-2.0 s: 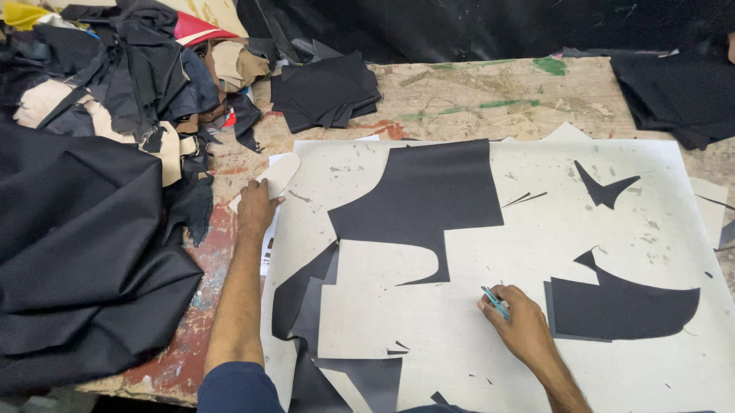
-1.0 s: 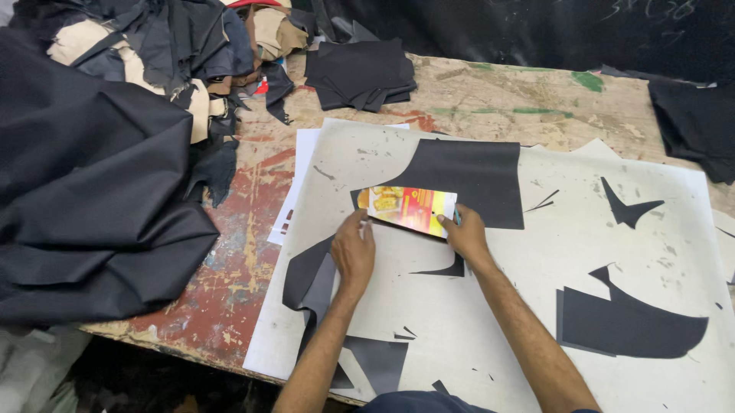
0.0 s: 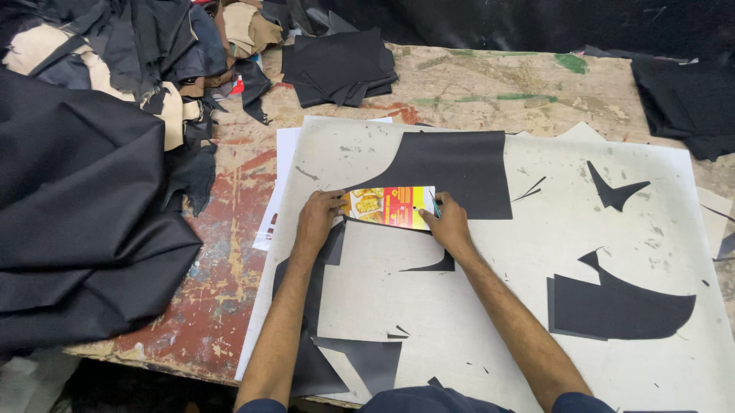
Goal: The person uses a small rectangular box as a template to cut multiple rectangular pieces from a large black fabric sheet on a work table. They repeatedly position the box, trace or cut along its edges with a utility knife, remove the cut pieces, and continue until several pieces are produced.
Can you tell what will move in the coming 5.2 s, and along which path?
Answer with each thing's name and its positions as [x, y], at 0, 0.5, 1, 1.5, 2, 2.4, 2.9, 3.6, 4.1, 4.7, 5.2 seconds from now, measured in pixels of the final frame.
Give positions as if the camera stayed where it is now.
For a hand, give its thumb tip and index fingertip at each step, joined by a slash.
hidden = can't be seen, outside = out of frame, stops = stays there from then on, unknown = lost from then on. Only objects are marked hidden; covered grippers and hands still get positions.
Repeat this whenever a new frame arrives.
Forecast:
red and yellow cardboard template: [389, 206] [390, 208] [392, 207] [390, 205] [390, 205] [392, 206] [390, 205] [403, 209] [406, 214] [393, 214] [395, 212]
teal utility knife: [436, 208] [436, 233] [436, 233] [436, 234] [436, 233] [434, 234] [449, 249] [376, 226] hidden hidden hidden
left hand: [338, 210]/[345, 199] [341, 210]/[346, 199] [335, 209]/[346, 193] [341, 210]/[344, 189] [343, 208]/[345, 190] [357, 209]/[360, 207] [375, 206]/[416, 199] [420, 214]/[407, 209] [423, 214]/[406, 210] [367, 211]/[413, 212] [388, 221]/[411, 212]
right hand: [423, 210]/[436, 198] [428, 237]/[436, 223] [429, 235]/[436, 227] [430, 235]/[437, 221] [430, 235]/[436, 224] [430, 237]/[435, 225] [450, 263]/[449, 244] [383, 236]/[379, 225] [370, 228]/[356, 212] [442, 246]/[425, 233] [364, 231]/[358, 215]

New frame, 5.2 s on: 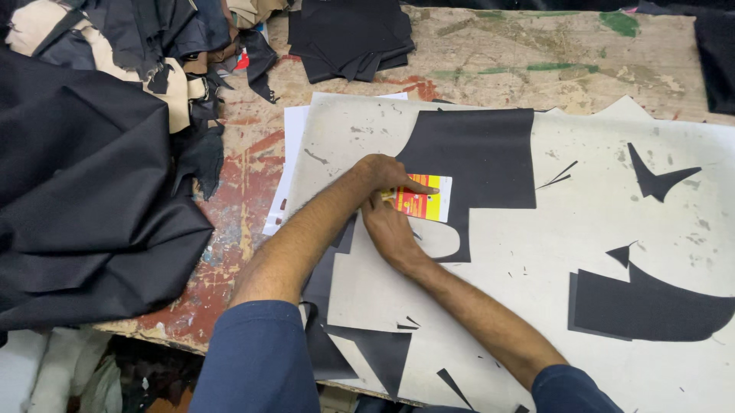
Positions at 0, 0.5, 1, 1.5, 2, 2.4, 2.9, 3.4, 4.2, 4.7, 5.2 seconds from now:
red and yellow cardboard template: [411, 196] [427, 207] [411, 189] [414, 187] [412, 193] [420, 194] [415, 192] [431, 196] [445, 196] [428, 199] [420, 192]
teal utility knife: hidden [404, 242] [446, 171] [440, 164] [523, 180] [495, 219] [459, 267] [374, 203] [393, 250] [407, 282] [407, 282]
jagged black fabric offcut: [319, 293] [315, 292] [309, 263] stops
left hand: [404, 206]/[429, 197] [430, 207]/[444, 197] [406, 225]/[409, 196] [408, 238]/[408, 202] [410, 243]/[438, 188] [443, 199]/[434, 177] [409, 203]/[450, 188] [411, 179]/[446, 185] [457, 186]/[451, 178] [408, 195]/[419, 175] [405, 187]/[409, 164]
right hand: [378, 217]/[371, 200] [408, 246]/[405, 233] [394, 177]/[390, 167] [385, 182]/[386, 168] [489, 186]/[472, 172] [480, 189]/[476, 182] [453, 271]/[457, 258] [360, 205]/[369, 198] [366, 203]/[369, 193] [415, 247]/[414, 232] [441, 239]/[437, 220]

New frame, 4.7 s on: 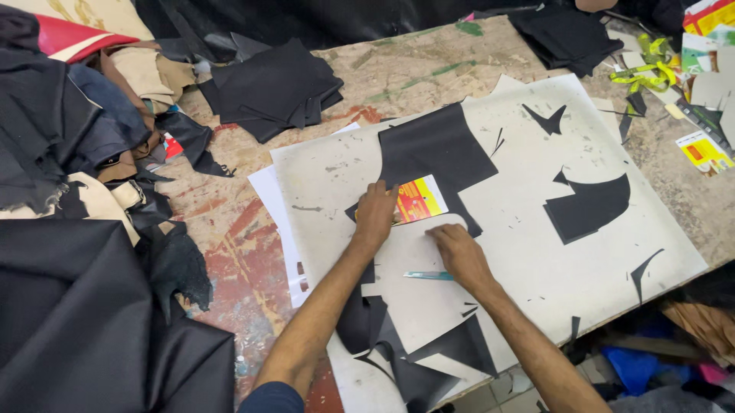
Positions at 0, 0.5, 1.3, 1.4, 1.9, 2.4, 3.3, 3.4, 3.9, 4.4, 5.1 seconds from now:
red and yellow cardboard template: [410, 202] [425, 200] [411, 147] [410, 145] [418, 149] [432, 147] [337, 333] [336, 346] [374, 303] [658, 246] outside
black fabric cutout with rounded end: hidden hidden [406, 214] [414, 254] [573, 213] [569, 223] [383, 119] [335, 59] hidden hidden hidden
black fabric cutout with rounded end: [580, 213] [580, 213] [580, 213] [580, 213] [580, 213] [580, 213] [393, 133] [335, 92] hidden hidden hidden
left hand: [390, 206]/[393, 185] [390, 200]/[386, 179] [381, 160]/[382, 138] [378, 161]/[380, 138] [388, 164]/[387, 142] [392, 153]/[396, 135] [317, 350]/[305, 348] [315, 356]/[303, 352] [359, 320]/[348, 313] [469, 223]/[471, 203] [463, 174]/[464, 170]
right hand: [435, 244]/[427, 232] [445, 228]/[435, 214] [428, 226]/[422, 225] [439, 252]/[434, 252] [608, 216]/[593, 203] [571, 221]/[561, 196] [396, 109]/[395, 101] [354, 63]/[348, 55] [363, 198]/[344, 188] [656, 268]/[660, 268] [704, 245]/[701, 241]

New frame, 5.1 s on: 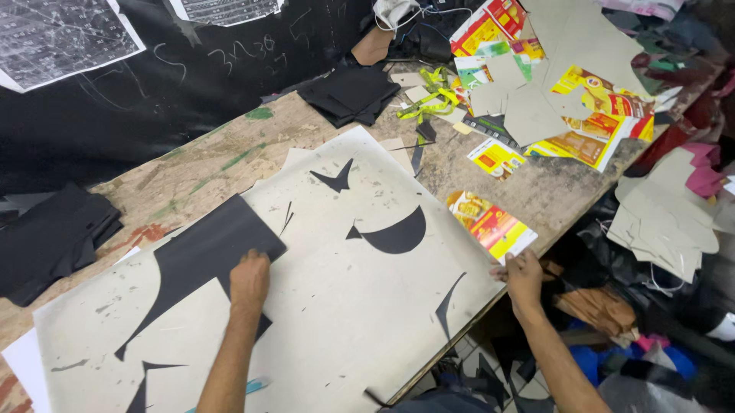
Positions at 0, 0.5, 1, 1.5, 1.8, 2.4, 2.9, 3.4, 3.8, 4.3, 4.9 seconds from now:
red and yellow cardboard template: [491, 226] [487, 171] stops
teal utility knife: [250, 387] [250, 387] [250, 387] [250, 387] [250, 387] [250, 387] [250, 387] [250, 387] [250, 387] outside [252, 271]
irregular black fabric sheet: [212, 250] [212, 250] [212, 250] [201, 271] [257, 263] [325, 310] [321, 315] [334, 317] stops
half-moon black fabric scrap: [396, 235] [390, 236] [385, 248] [409, 130] stops
left hand: [260, 268]/[260, 264] [263, 262]/[248, 264] [274, 261]/[249, 264] [245, 271]/[248, 270] [275, 297]/[280, 294] [348, 371]/[349, 370] [340, 328]/[327, 315] [342, 273]/[306, 263] [365, 283]/[305, 266] [364, 285]/[303, 268] [357, 278]/[312, 265]
right hand: [507, 254]/[506, 251] [415, 252]/[401, 235] [394, 255]/[395, 242] [408, 240]/[397, 226] [417, 262]/[406, 255] [327, 320]/[306, 298] [315, 320]/[298, 283] [375, 324]/[355, 282] [416, 320]/[388, 288] outside/[219, 402] [268, 284]/[257, 275]

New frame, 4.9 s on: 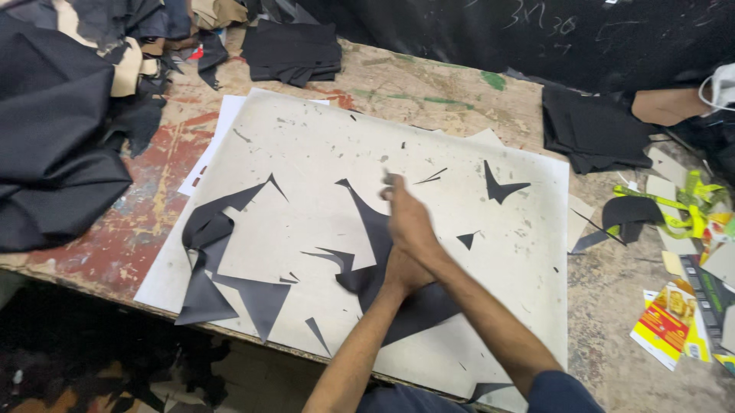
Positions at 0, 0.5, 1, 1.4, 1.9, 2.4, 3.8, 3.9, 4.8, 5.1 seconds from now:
teal utility knife: [388, 184] [448, 231] [447, 230] [468, 283] [498, 360] [461, 262] [397, 277] [391, 275] [428, 256] [439, 264]
irregular black fabric sheet: [400, 281] [400, 281] [400, 281] [400, 281] [400, 281] [408, 274] [412, 267] [411, 270] [407, 280] [407, 275]
left hand: [444, 267]/[426, 223] [446, 287]/[424, 224] [447, 286]/[425, 223] [450, 284]/[428, 225] [448, 288]/[426, 225] [384, 247]/[378, 215] [372, 275]/[396, 234] [370, 282]/[400, 249] [396, 242]/[410, 222] [397, 232]/[416, 220]
right hand: [389, 203]/[389, 190] [431, 233]/[439, 234] [431, 230]/[438, 234] [445, 251]/[448, 253] [498, 364]/[501, 363] [461, 272]/[452, 263] [395, 280]/[396, 267] [387, 275]/[388, 262] [427, 261]/[428, 251] [409, 232]/[412, 223]

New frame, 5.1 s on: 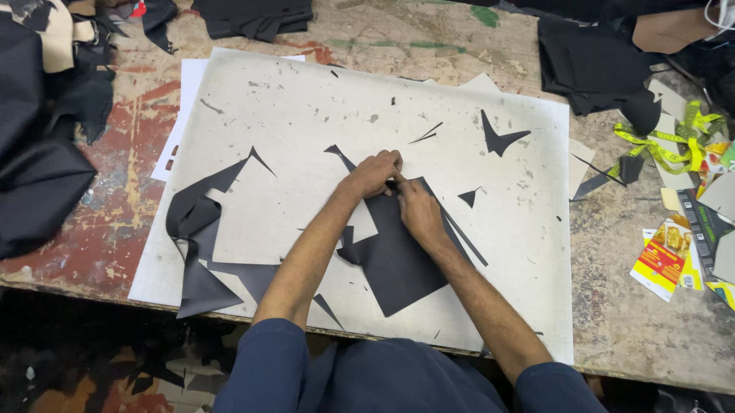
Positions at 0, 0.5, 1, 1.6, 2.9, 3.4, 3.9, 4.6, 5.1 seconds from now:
teal utility knife: [434, 229] [453, 241] [472, 252] [415, 254] [616, 95] outside outside [676, 319] [510, 263]
irregular black fabric sheet: [402, 243] [407, 240] [404, 238] [363, 220] [339, 196] hidden hidden [452, 177] [452, 177]
rectangular black fabric piece: hidden hidden hidden [392, 246] [579, 67] [582, 59] stops
long curved black fabric strip: hidden hidden hidden hidden hidden outside [716, 92] [587, 357] [412, 274]
left hand: [388, 198]/[406, 183] [388, 195]/[394, 170] [418, 195]/[405, 172] [374, 201]/[370, 184] [337, 186]/[333, 176] unknown
right hand: [401, 198]/[403, 187] [428, 243]/[424, 230] [462, 267]/[476, 258] [406, 263]/[424, 247] [611, 80]/[601, 63] [709, 87]/[708, 89] [718, 141]/[717, 137] [664, 347]/[654, 332] [498, 277]/[512, 277]

